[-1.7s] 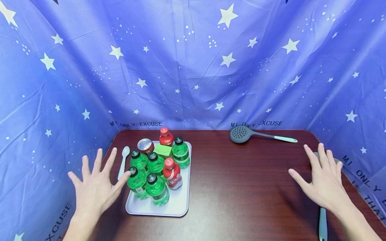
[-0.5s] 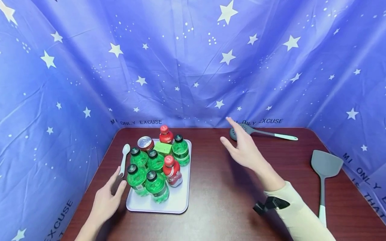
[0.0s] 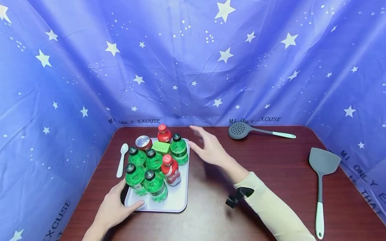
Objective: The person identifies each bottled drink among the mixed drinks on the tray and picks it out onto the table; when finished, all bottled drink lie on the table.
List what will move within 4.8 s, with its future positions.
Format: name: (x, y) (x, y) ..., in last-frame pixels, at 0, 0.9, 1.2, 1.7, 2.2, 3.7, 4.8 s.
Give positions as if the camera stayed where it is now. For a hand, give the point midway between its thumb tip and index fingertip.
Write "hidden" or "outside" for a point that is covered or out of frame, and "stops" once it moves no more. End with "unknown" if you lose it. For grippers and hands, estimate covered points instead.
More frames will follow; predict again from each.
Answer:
green soda bottle with black cap: (179, 151) (179, 149) (182, 147) (196, 137) (211, 134) (222, 137) (224, 136)
left hand: (137, 188) (143, 196) stops
right hand: (192, 135) (179, 146) (181, 143) (194, 133) (211, 130) (227, 130) (185, 144)

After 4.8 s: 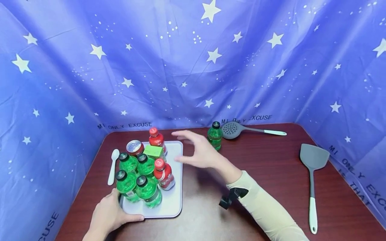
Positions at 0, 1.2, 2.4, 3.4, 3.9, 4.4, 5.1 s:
red bottle with red cap: (164, 175) (163, 175) (198, 146) (240, 138) (244, 137) (242, 135) (239, 135)
right hand: (176, 146) (161, 175) (198, 145) (242, 135) (247, 133) (245, 132) (243, 131)

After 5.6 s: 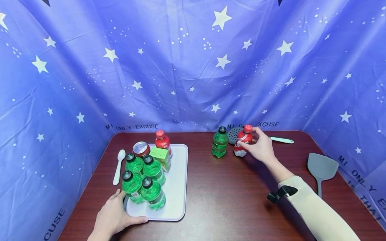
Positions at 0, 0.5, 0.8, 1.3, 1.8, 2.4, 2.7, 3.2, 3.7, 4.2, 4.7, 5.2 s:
green soda bottle with black cap: (153, 193) (153, 193) (153, 193) (153, 193) (153, 193) (153, 193) (153, 193) (153, 193) (152, 192) (152, 192) (165, 183) (193, 167)
right hand: (247, 137) (246, 138) (247, 135) (244, 117) (222, 111) (185, 142) (172, 161) (157, 187) (152, 193) (151, 193) (165, 182) (193, 165)

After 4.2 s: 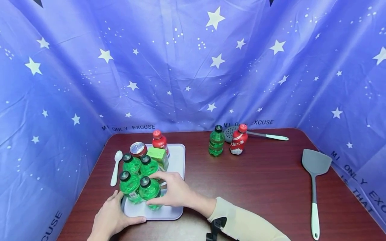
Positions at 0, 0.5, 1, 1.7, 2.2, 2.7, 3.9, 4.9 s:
green soda bottle with black cap: (150, 191) (163, 182) (190, 166) (224, 151) (244, 151) (256, 147) (263, 140) (263, 139)
right hand: (149, 192) (162, 181) (190, 164) (227, 149) (249, 148) (263, 145) (269, 136) (254, 104)

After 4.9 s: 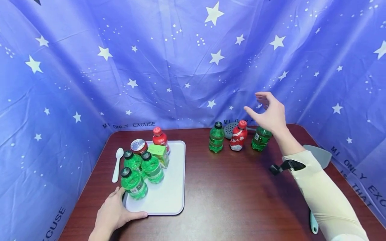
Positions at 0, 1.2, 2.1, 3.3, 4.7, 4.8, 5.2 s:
red bottle with red cap: (160, 139) (160, 139) (160, 138) (173, 135) (225, 144) (229, 144) (250, 145)
right hand: (253, 101) (169, 118) (160, 138) (173, 131) (229, 141) (235, 141) (255, 141)

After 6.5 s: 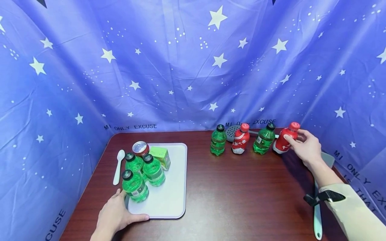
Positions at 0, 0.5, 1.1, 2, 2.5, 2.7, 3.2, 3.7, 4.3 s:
right hand: (294, 133) (293, 133) (293, 133) (299, 108) (268, 105) (252, 107) (208, 120) (177, 139) (163, 152)

